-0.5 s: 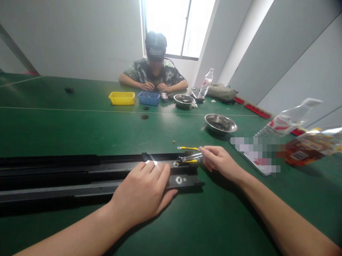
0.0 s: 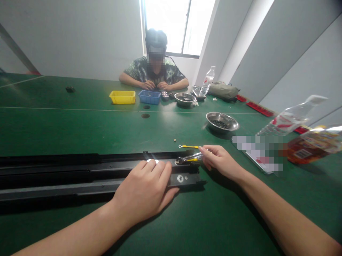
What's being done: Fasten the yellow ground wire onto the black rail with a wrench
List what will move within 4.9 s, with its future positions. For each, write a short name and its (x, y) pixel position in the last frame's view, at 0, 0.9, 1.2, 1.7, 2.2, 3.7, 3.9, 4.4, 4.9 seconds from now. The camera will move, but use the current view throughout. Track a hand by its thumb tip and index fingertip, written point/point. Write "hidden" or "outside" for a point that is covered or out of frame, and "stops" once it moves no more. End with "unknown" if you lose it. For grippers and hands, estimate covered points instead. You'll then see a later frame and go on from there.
silver wrench: (192, 157) (192, 162) (192, 161) (195, 157) (190, 159) (190, 163) (191, 164) (193, 164) (195, 160)
left hand: (176, 189)/(171, 170) (175, 189)/(170, 168) (177, 188)/(170, 167) (177, 192)/(166, 174) (178, 190)/(167, 174) (178, 190)/(168, 174) (178, 190)/(168, 173) (178, 189)/(167, 173) (177, 189)/(167, 176)
right hand: (197, 148)/(206, 162) (199, 162)/(213, 173) (200, 156)/(215, 169) (201, 145)/(215, 160) (195, 148)/(207, 163) (195, 162)/(211, 172) (196, 164)/(213, 176) (198, 164)/(217, 177) (199, 157)/(213, 168)

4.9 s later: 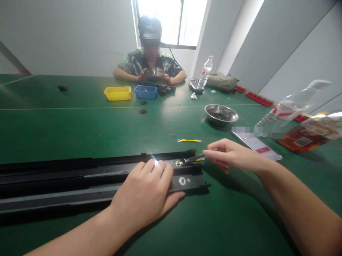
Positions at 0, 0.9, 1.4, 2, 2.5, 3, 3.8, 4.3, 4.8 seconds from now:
right hand: (202, 155)/(218, 166) (200, 143)/(210, 157) (198, 147)/(210, 158) (204, 165)/(221, 176) (207, 141)/(221, 157) (200, 143)/(210, 159) (199, 160)/(215, 170) (206, 167)/(219, 178) (202, 149)/(214, 160)

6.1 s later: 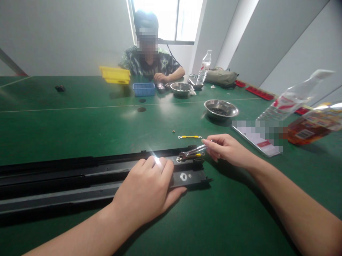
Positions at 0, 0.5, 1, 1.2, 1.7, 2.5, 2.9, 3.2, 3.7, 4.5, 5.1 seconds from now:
right hand: (201, 143)/(212, 155) (201, 142)/(212, 155) (199, 143)/(212, 157) (199, 143)/(211, 157) (198, 140)/(209, 152) (198, 140)/(210, 154) (197, 141)/(208, 154) (196, 141)/(206, 153) (198, 140)/(208, 152) (195, 136)/(206, 148) (193, 136)/(207, 149)

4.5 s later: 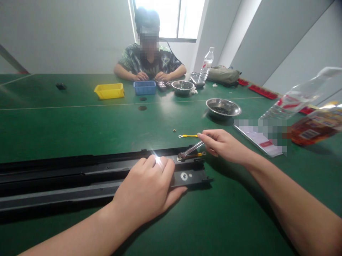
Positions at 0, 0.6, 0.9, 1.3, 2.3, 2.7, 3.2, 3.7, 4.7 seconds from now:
silver wrench: (193, 149) (193, 149) (193, 150) (195, 158) (199, 149) (194, 152) (194, 158) (197, 158) (194, 149)
right hand: (196, 135)/(208, 147) (194, 135)/(209, 148) (197, 137)/(212, 151) (201, 159)/(220, 169) (205, 137)/(217, 152) (200, 141)/(211, 154) (202, 160)/(221, 170) (205, 158)/(222, 170) (201, 137)/(212, 151)

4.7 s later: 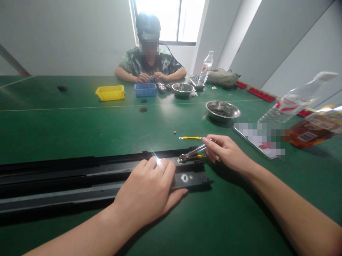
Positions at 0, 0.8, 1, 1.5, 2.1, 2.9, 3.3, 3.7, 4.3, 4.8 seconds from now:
silver wrench: (195, 151) (194, 155) (195, 159) (199, 160) (198, 150) (194, 153) (194, 158) (197, 160) (199, 151) (196, 152)
right hand: (202, 140)/(212, 153) (198, 146)/(212, 156) (201, 159)/(217, 168) (206, 163)/(222, 173) (203, 141)/(214, 154) (199, 143)/(210, 156) (199, 157)/(215, 166) (206, 164)/(221, 172) (205, 140)/(216, 155) (200, 141)/(211, 155)

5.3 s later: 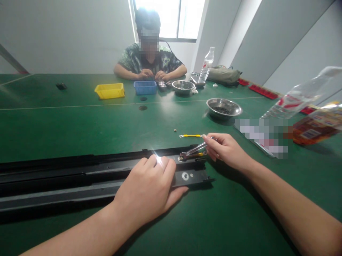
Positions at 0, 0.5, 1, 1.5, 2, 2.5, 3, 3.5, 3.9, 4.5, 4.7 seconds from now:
silver wrench: (196, 150) (194, 150) (195, 150) (196, 158) (199, 158) (199, 149) (196, 151) (195, 151) (195, 152) (196, 158) (196, 158)
right hand: (202, 138)/(212, 152) (200, 137)/(208, 150) (199, 137)/(210, 151) (204, 160)/(222, 170) (207, 160)/(224, 171) (206, 138)/(218, 153) (201, 140)/(211, 154) (200, 139)/(210, 153) (198, 140)/(210, 152) (205, 161)/(221, 171) (206, 159)/(222, 171)

